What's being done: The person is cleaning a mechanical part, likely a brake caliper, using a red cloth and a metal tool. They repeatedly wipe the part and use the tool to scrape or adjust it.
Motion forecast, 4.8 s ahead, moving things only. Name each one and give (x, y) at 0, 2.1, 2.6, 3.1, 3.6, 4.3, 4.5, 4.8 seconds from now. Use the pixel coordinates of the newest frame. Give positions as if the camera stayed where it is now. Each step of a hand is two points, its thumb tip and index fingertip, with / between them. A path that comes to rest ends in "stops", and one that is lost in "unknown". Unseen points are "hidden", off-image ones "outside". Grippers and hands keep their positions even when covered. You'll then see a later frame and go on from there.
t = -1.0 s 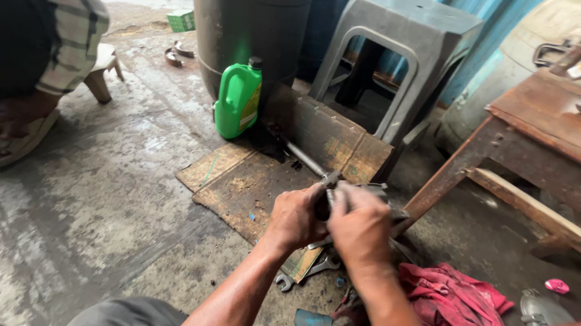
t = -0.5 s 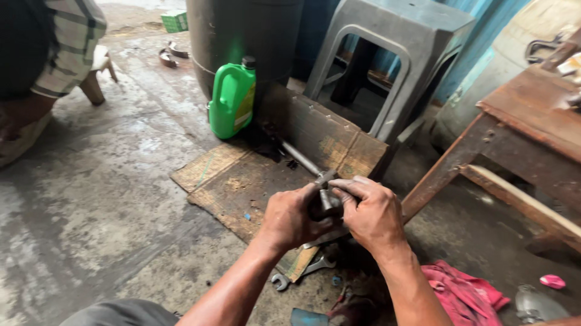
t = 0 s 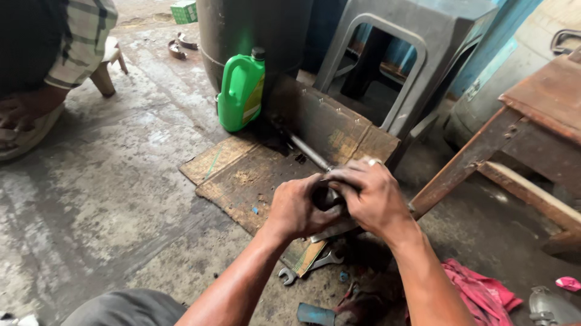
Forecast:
grey metal housing: (334, 206) (361, 213) (355, 203) (351, 205) (348, 207) (357, 210) stops
red cloth: (477, 297) (444, 264) (390, 186) (412, 201) (417, 205) (386, 186) (405, 211) (419, 176)
small flat metal tool: (332, 194) (363, 278) stops
left hand: (341, 209)/(332, 185) (354, 204)/(343, 178) (340, 193)/(338, 195) (355, 208)/(351, 200) (350, 187)/(343, 206) (357, 211)/(355, 198) (342, 180)/(335, 196) (340, 181)/(333, 197)
right hand: (337, 187)/(330, 178) (576, 236)/outside (389, 186)/(392, 176) (346, 226)/(366, 208) (401, 197)/(422, 177) (342, 224)/(352, 200) (417, 207)/(421, 199) (392, 195)/(403, 188)

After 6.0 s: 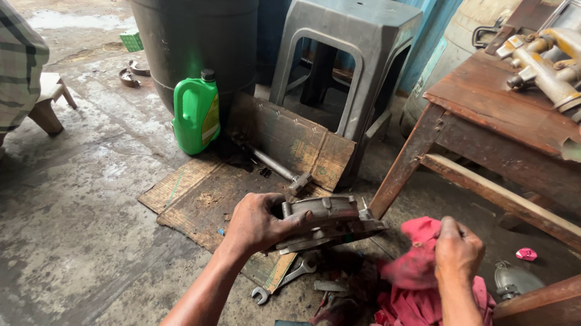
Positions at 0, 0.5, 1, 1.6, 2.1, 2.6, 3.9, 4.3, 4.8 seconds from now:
red cloth: (422, 276) (416, 300) (433, 293) stops
small flat metal tool: (330, 286) (330, 286) (329, 278) (328, 269) (363, 235) (364, 229) (364, 235) (353, 230) (344, 233)
left hand: (307, 219)/(293, 210) (308, 211)/(292, 193) (304, 210)/(290, 196) (308, 206)/(290, 198) (308, 207)/(290, 202) (308, 205)/(291, 203) (310, 207)/(289, 210) (311, 207)/(288, 210) (312, 209)/(288, 215)
right hand: (449, 215)/(440, 229) (379, 242)/(375, 230) (321, 298)/(325, 277) (321, 273)/(317, 258) (357, 230)/(361, 220) (357, 226)/(360, 218) (358, 230)/(361, 224) (350, 229)/(351, 224) (344, 224)/(346, 220)

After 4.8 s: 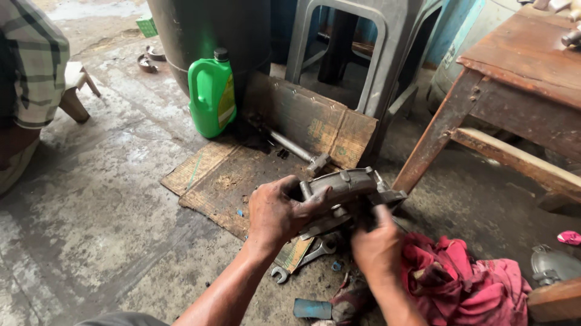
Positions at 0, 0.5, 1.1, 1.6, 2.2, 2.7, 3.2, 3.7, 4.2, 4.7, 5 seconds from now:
small flat metal tool: (361, 217) (348, 217) (374, 212) (378, 212) hidden hidden (376, 210) stops
left hand: (327, 193)/(302, 199) (327, 192)/(304, 197) (327, 192)/(305, 195) (326, 194)/(303, 199) (325, 193)/(306, 196) (326, 197)/(303, 200) (324, 192)/(305, 195) (326, 192)/(309, 185) (326, 194)/(302, 198) (326, 191)/(303, 193) (325, 191)/(303, 192)
right hand: (362, 209)/(364, 204) (349, 212)/(353, 210) (377, 209)/(380, 196) (370, 206)/(372, 195) (371, 216)/(380, 197) (380, 211)/(380, 202) (375, 207)/(378, 197) (378, 210)/(380, 199) (372, 214)/(378, 205) (372, 202)/(375, 200) (371, 204)/(373, 205)

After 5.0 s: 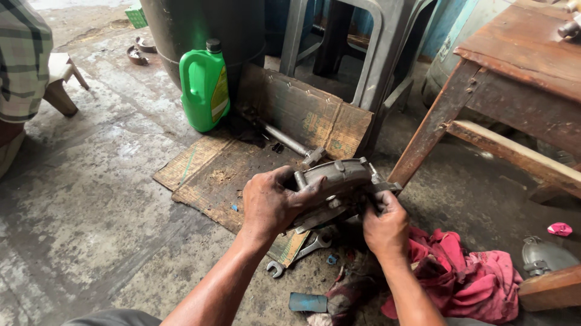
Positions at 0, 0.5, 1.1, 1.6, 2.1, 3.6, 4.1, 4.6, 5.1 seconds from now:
small flat metal tool: (374, 205) (374, 204) (374, 203) (367, 207) (383, 199) (378, 188) (383, 193) stops
right hand: (367, 197)/(369, 198) (358, 200)/(369, 190) (364, 192)/(371, 192) (356, 198)/(363, 193) (379, 185)/(385, 183) (382, 185)/(380, 179) (381, 190)/(381, 182) (382, 189)/(383, 186) (376, 186)/(378, 185)

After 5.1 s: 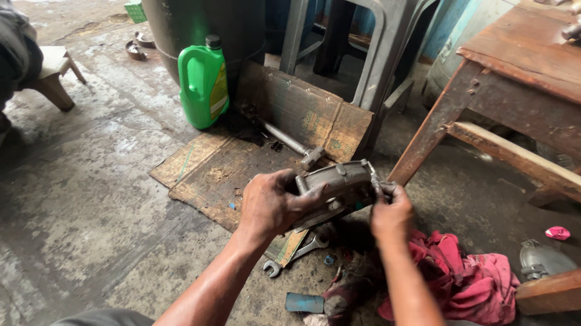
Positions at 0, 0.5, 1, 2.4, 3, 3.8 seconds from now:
grey metal housing: (334, 192) (328, 187) (325, 182) stops
small flat metal tool: (383, 193) (379, 187) (378, 185) (361, 210) (374, 188) (367, 195)
left hand: (320, 191)/(300, 190) (314, 183)/(302, 173) (308, 175)/(294, 173) (310, 176)/(295, 171) (311, 171)/(294, 168) (311, 172)/(295, 169)
right hand: (376, 188)/(377, 187) (372, 186)/(371, 184) (374, 183)/(377, 183) (355, 207)/(352, 199) (370, 178)/(373, 175) (362, 191)/(363, 184)

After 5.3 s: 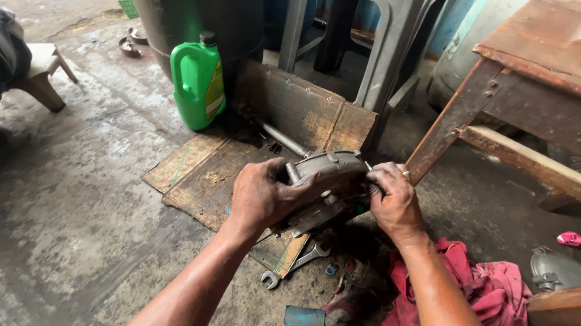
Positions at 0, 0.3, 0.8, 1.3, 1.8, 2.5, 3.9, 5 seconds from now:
small flat metal tool: (372, 183) (372, 183) (375, 184) (376, 185) (363, 199) (377, 198) (361, 191) (348, 192)
right hand: (374, 181)/(374, 174) (374, 183)/(371, 175) (373, 187)/(370, 177) (377, 187)/(373, 178) (358, 204)/(358, 194) (368, 195)/(371, 187) (358, 180)/(361, 177) (352, 181)/(354, 176)

